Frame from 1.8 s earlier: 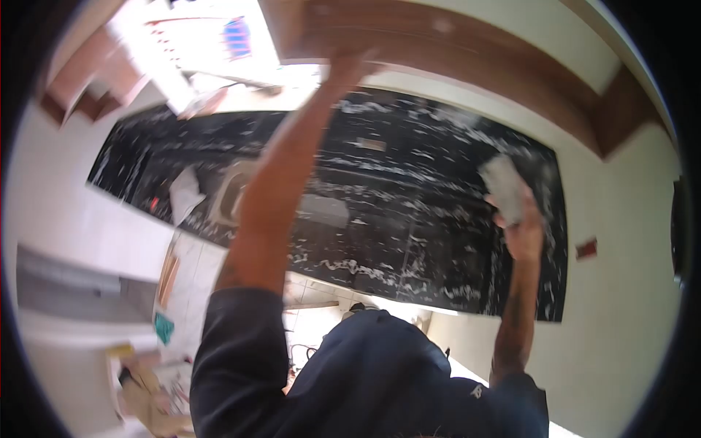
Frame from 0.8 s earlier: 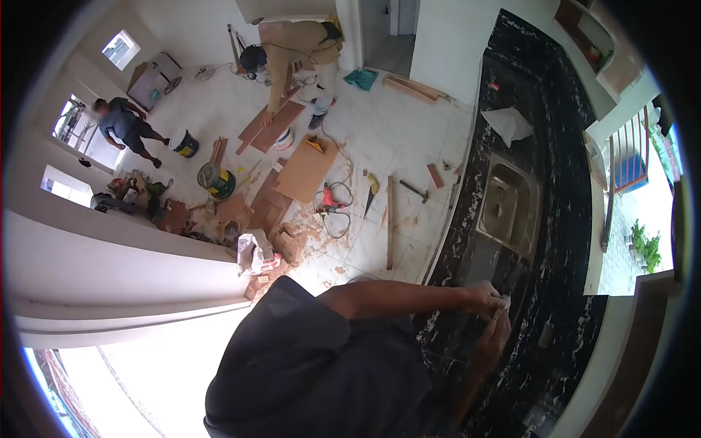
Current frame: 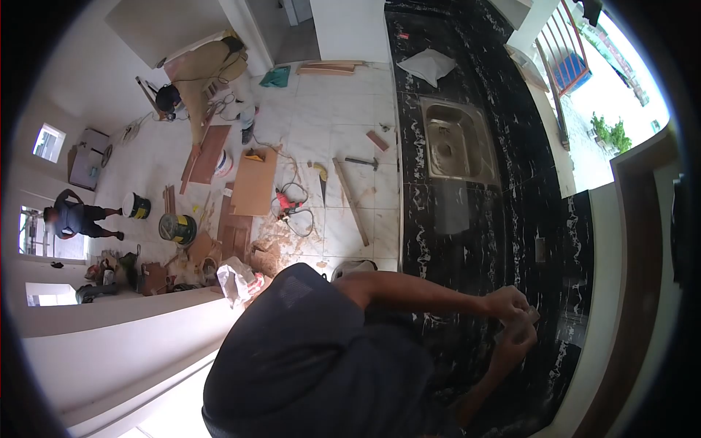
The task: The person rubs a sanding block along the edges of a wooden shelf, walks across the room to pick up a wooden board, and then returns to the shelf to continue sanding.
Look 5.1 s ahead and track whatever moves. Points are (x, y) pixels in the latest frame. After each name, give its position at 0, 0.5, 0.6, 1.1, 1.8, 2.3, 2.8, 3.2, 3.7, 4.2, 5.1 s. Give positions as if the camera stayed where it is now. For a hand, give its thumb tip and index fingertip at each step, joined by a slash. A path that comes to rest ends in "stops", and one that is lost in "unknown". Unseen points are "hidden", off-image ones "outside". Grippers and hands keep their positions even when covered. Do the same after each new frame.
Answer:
sanding block wrapped in gray sandpaper: (529, 316) (519, 340) (525, 342) (570, 370) (604, 365) (610, 346) (620, 307) (620, 317) (621, 311) (619, 331) (615, 330)
left hand: (523, 315)/(526, 310) (522, 330)/(522, 332) (525, 330)/(525, 330) (565, 369)/(568, 358) (616, 248)/(634, 251) (623, 244)/(634, 251) (625, 241)/(635, 251) (624, 242)/(634, 253) (625, 243)/(635, 254) (624, 237)/(634, 251) (622, 236)/(633, 250)
right hand: (514, 323)/(528, 322) (514, 341)/(527, 339) (516, 343)/(532, 342) (553, 375)/(579, 375) (594, 373)/(611, 358) (598, 359)/(613, 345) (606, 336)/(621, 326) (604, 337)/(619, 329) (603, 332)/(620, 320) (603, 349)/(620, 339) (597, 355)/(613, 348)

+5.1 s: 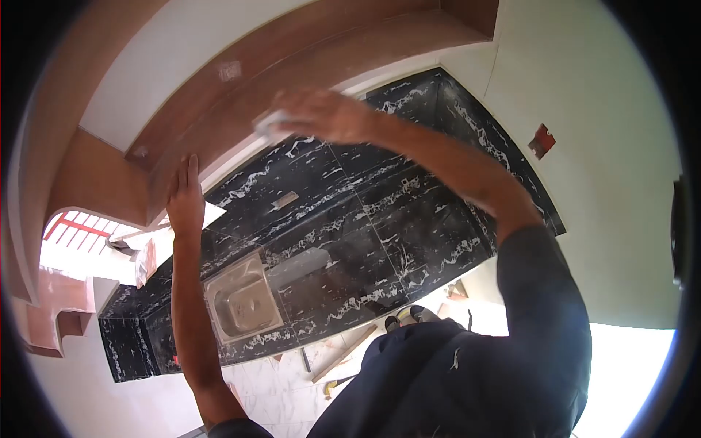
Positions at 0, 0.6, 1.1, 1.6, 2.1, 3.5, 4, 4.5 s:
sanding block wrapped in gray sandpaper: (276, 125) (413, 61) (377, 75) (338, 90) (467, 61) (467, 50) (406, 63) (399, 65)
left hand: (191, 183)/(192, 158) (193, 178)/(193, 154) (192, 177)/(193, 153) (194, 178)/(194, 153) (294, 119)/(281, 97) (272, 125)/(270, 92) (272, 127)/(272, 93) (269, 130)/(270, 96)
right hand: (324, 115)/(293, 112) (414, 73)/(394, 62) (385, 89)/(364, 84) (366, 94)/(340, 93) (464, 87)/(470, 63) (434, 37)/(472, 54) (387, 58)/(437, 64) (388, 57)/(441, 60)

